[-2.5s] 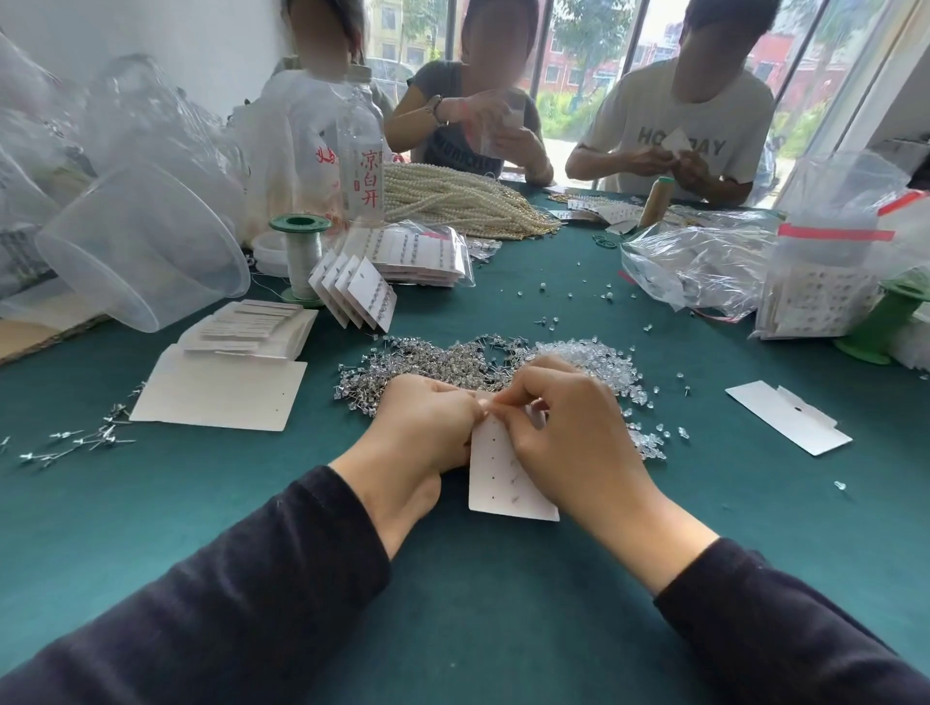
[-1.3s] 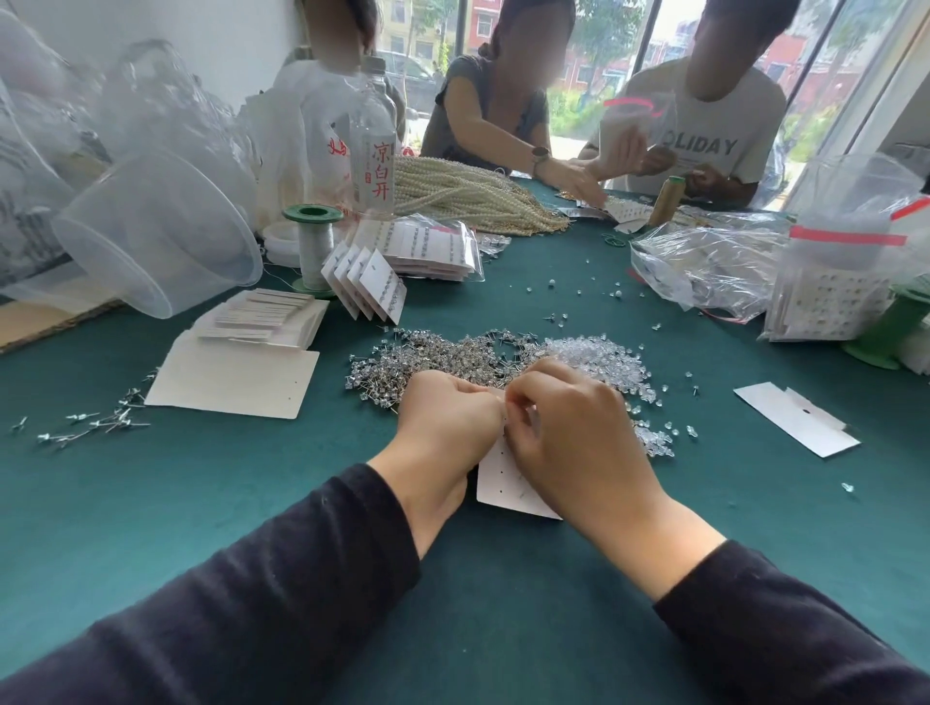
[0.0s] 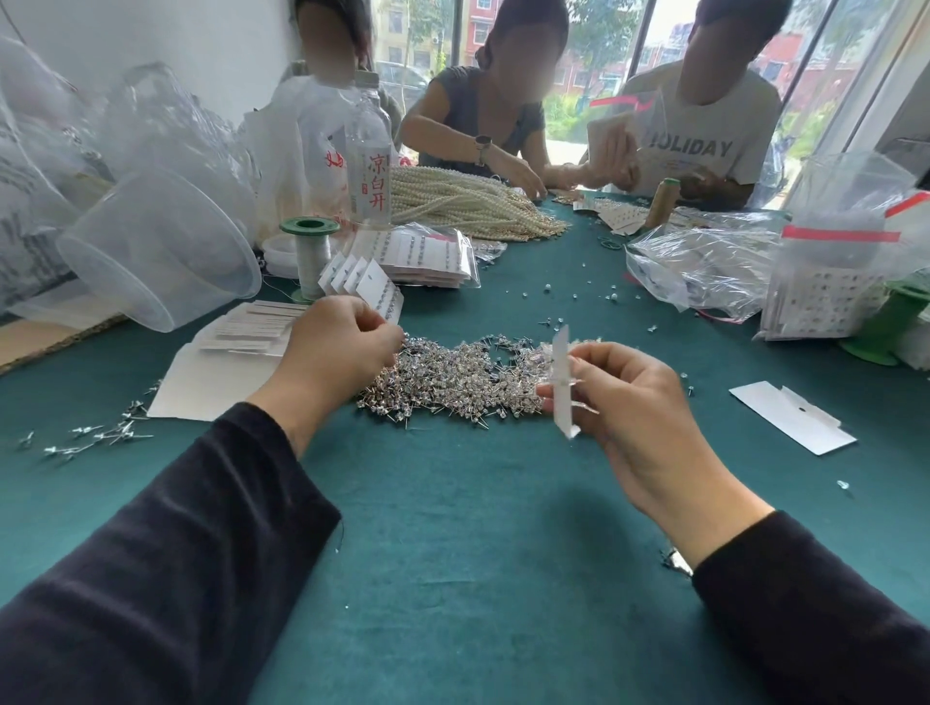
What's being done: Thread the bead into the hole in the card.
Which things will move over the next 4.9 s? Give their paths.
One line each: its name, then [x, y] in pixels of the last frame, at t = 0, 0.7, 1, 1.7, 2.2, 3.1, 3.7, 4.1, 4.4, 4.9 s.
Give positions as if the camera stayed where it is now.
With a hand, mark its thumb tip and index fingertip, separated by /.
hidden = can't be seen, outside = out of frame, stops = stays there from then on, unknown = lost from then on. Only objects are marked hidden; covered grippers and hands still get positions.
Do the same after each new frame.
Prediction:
white earring display card: [562, 382] [569, 371] [576, 368] [599, 377] [556, 397] [498, 448] stops
left hand: [391, 327]/[394, 340] [386, 330]/[387, 342] [394, 339]/[390, 342] [539, 380]/[553, 372] [528, 382]/[528, 393] [477, 423]/[485, 421] stops
right hand: [556, 361]/[554, 362] [550, 368]/[545, 359] [551, 373]/[545, 360] [576, 375]/[522, 357] [527, 393]/[519, 380] [587, 388]/[588, 399] [575, 383]/[582, 387] [596, 370]/[587, 367] [599, 369]/[591, 365] [553, 377]/[554, 375]

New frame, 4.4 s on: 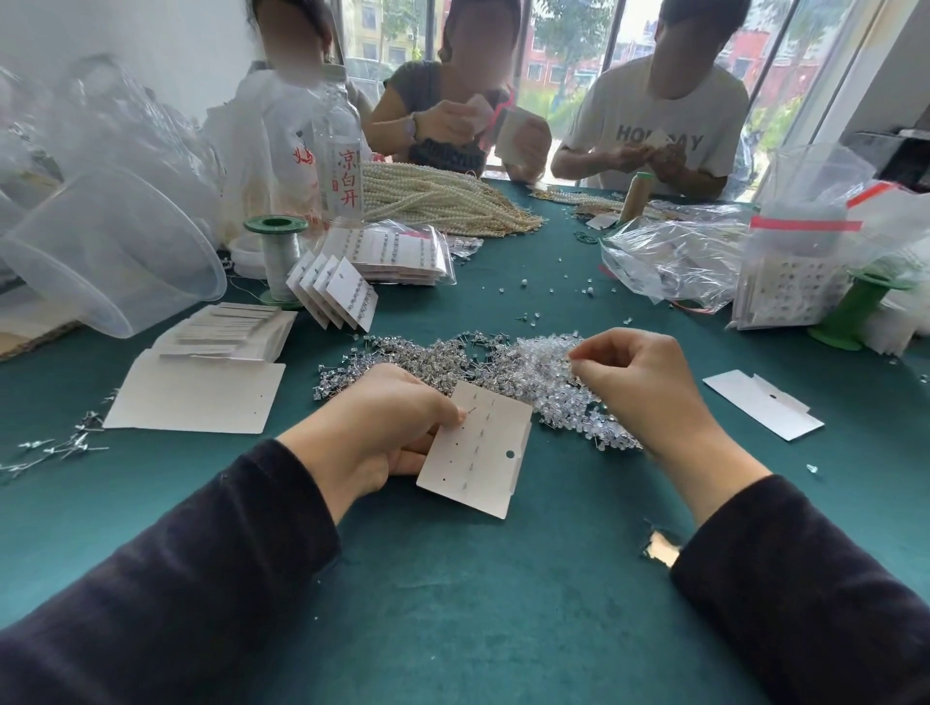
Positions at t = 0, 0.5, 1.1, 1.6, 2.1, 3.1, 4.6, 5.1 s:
white earring display card: [478, 449] [480, 444] [474, 455] [474, 461] [481, 460] [476, 453] [546, 369] [560, 366]
left hand: [458, 425]/[461, 418] [456, 420]/[462, 416] [467, 417]/[473, 417] [457, 425]/[470, 413] [468, 416]/[474, 424] [470, 405]/[485, 415] [388, 378]/[370, 369] [379, 320]/[364, 360]
right hand: [574, 363]/[566, 360] [527, 372]/[528, 371] [481, 401]/[471, 404] [472, 410]/[465, 413] [475, 405]/[471, 407] [484, 400]/[478, 408] [550, 326]/[556, 327] [534, 369]/[519, 357]

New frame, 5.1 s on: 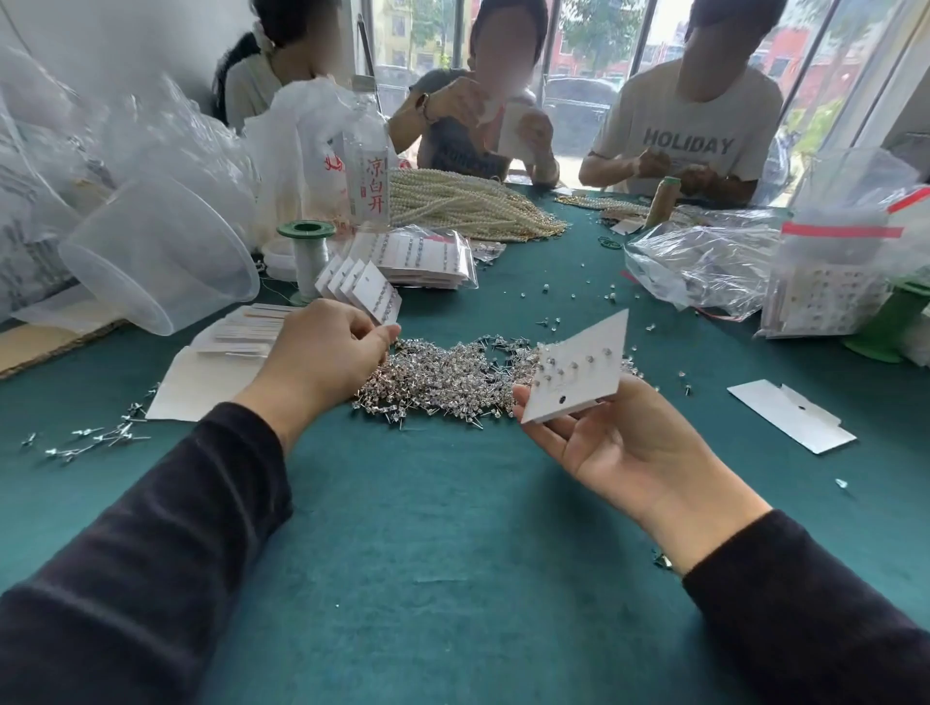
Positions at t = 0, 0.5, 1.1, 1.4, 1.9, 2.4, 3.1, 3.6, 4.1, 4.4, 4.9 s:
white earring display card: [578, 371] [571, 380] [562, 388] [563, 386] [547, 395] [539, 425] [513, 432] [500, 432] stops
left hand: [402, 322]/[387, 361] [489, 356]/[511, 347] [521, 381]/[529, 377] [520, 377]/[523, 376] [526, 380]/[519, 380] [535, 336]/[523, 409] [508, 375]/[523, 422] [499, 376]/[509, 414] [473, 396]/[482, 419] [481, 396]/[487, 421] [485, 392]/[491, 424]
right hand: [553, 374]/[538, 362] [561, 372]/[514, 361] [551, 375]/[504, 360] [550, 365]/[502, 360] [531, 385]/[494, 371] [508, 378]/[515, 390] [515, 394]/[515, 395] [497, 400]/[491, 400] [574, 390]/[568, 389] [567, 386]/[566, 389] [587, 384]/[576, 391]

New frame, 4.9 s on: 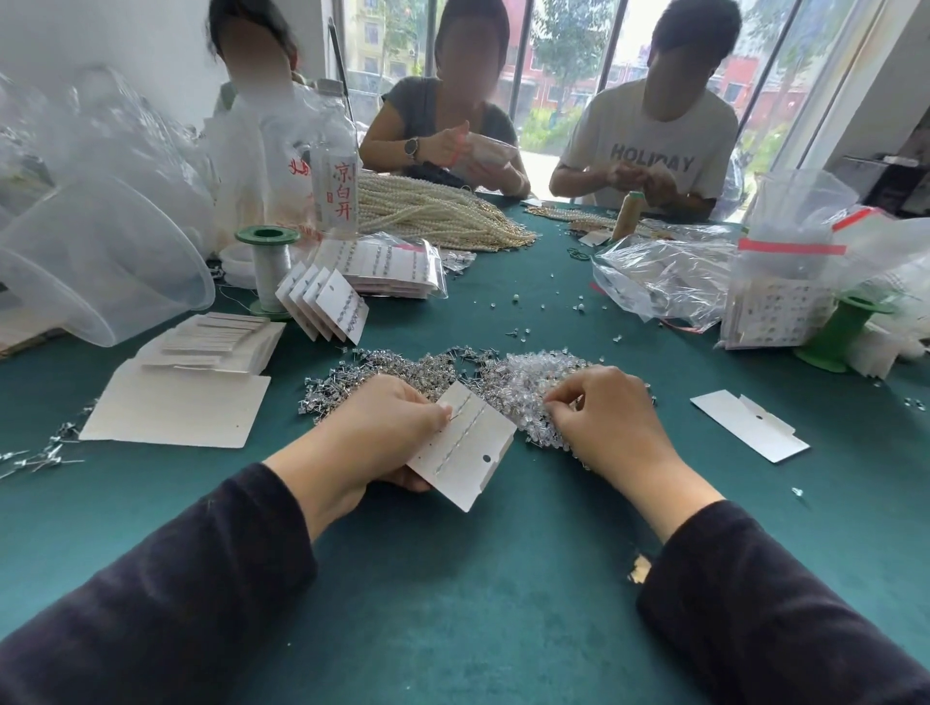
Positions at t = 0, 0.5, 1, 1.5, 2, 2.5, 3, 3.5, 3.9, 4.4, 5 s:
white earring display card: [464, 445] [465, 446] [467, 447] [468, 446] [472, 448] [465, 460] [468, 465] [465, 462] [467, 469] stops
left hand: [454, 406]/[459, 440] [454, 407]/[457, 440] [456, 406]/[459, 442] [459, 408]/[463, 446] [461, 406]/[467, 442] [464, 407]/[472, 443] [462, 404]/[459, 450] [465, 403]/[473, 445] [463, 403]/[453, 450] [466, 403]/[456, 450] [459, 402]/[439, 452]
right hand: [556, 396]/[545, 404] [536, 397]/[528, 394] [540, 377]/[550, 384] [551, 363]/[560, 370] [510, 381]/[511, 379] [462, 416]/[460, 421] [455, 421]/[454, 425] [469, 415]/[465, 421] [466, 418]/[465, 428] [472, 420]/[470, 429] [471, 427]/[466, 436]

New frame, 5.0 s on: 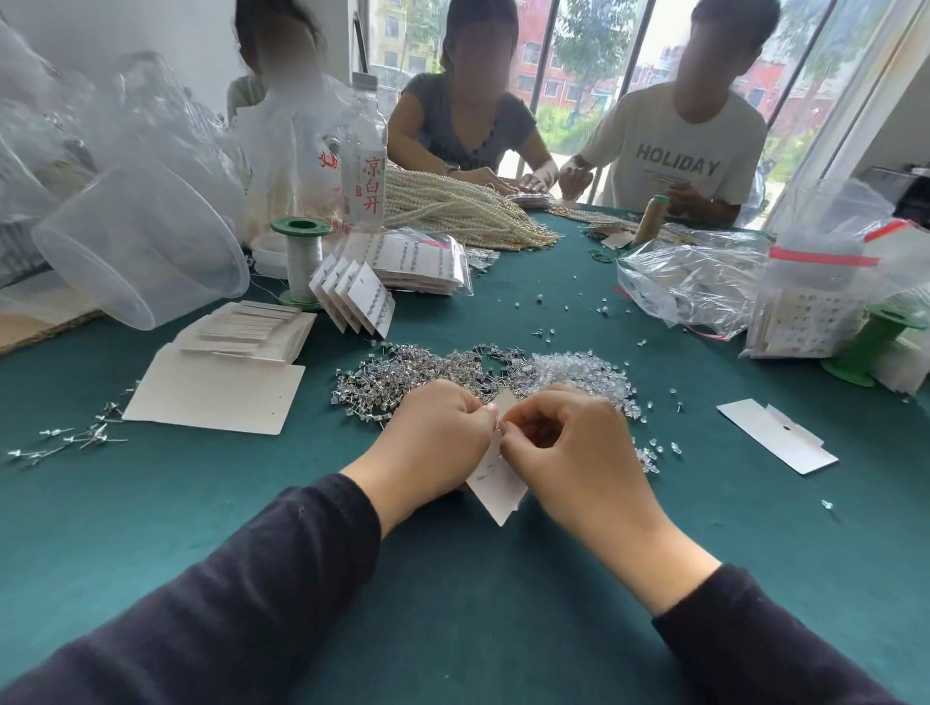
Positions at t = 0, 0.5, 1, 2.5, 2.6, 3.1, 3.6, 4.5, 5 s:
white earring display card: [497, 471] [514, 422] [568, 393] [554, 411] [551, 410] [550, 415] [543, 421] [514, 409] [496, 405]
left hand: [490, 400]/[472, 447] [483, 346]/[476, 405] [401, 372]/[393, 371] [470, 363]/[453, 374] [496, 382]/[490, 383] [540, 411]/[544, 413] [544, 409]/[538, 414] [500, 418]/[509, 429] [468, 413]/[479, 418]
right hand: [502, 425]/[497, 433] [528, 394]/[523, 403] [553, 376]/[545, 359] [555, 391]/[533, 371] [550, 394]/[519, 371] [524, 400]/[491, 376] [516, 401]/[500, 385] [499, 411]/[500, 405] [567, 406]/[567, 387]

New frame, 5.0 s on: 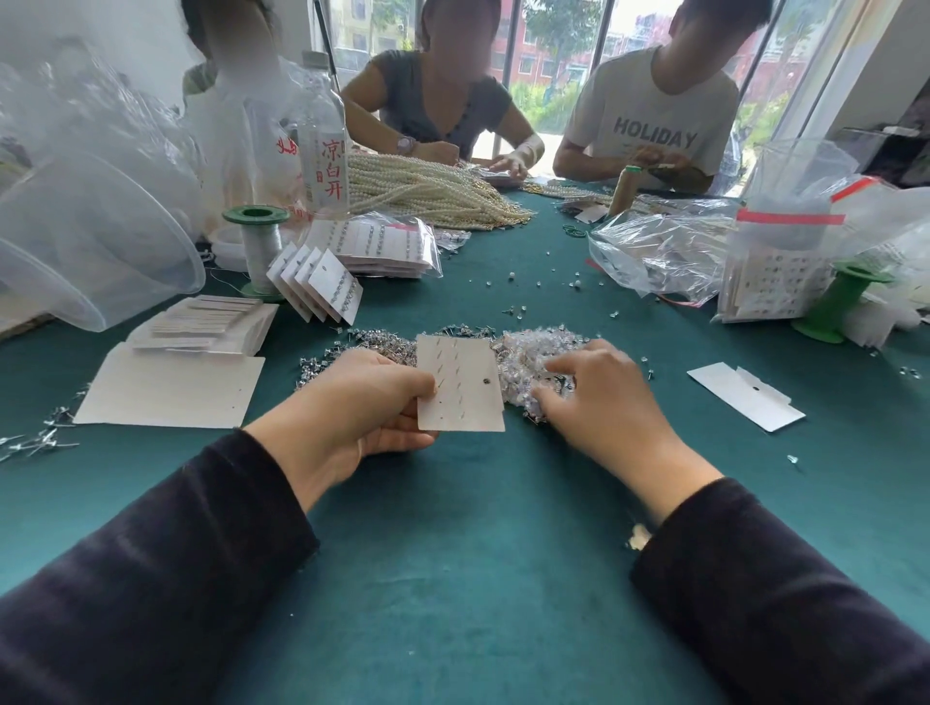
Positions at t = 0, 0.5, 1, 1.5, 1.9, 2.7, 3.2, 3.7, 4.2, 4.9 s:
white earring display card: [461, 384] [459, 383] [469, 393] [462, 402] [463, 409] [465, 406] [459, 399] [471, 369] [519, 360] [498, 367]
left hand: [434, 394]/[444, 398] [432, 395]/[439, 399] [441, 404]/[451, 411] [449, 403]/[459, 414] [449, 407]/[455, 413] [453, 397]/[464, 409] [444, 398]/[462, 412] [456, 361]/[469, 396] [381, 349]/[371, 350] [473, 328]/[479, 326]
right hand: [536, 380]/[537, 362] [557, 354]/[549, 360] [516, 350]/[510, 352] [467, 385]/[462, 390] [465, 394]/[457, 401] [465, 389]/[462, 396] [465, 394]/[461, 403] [476, 373]/[471, 381] [519, 336]/[518, 341] [506, 349]/[465, 328]

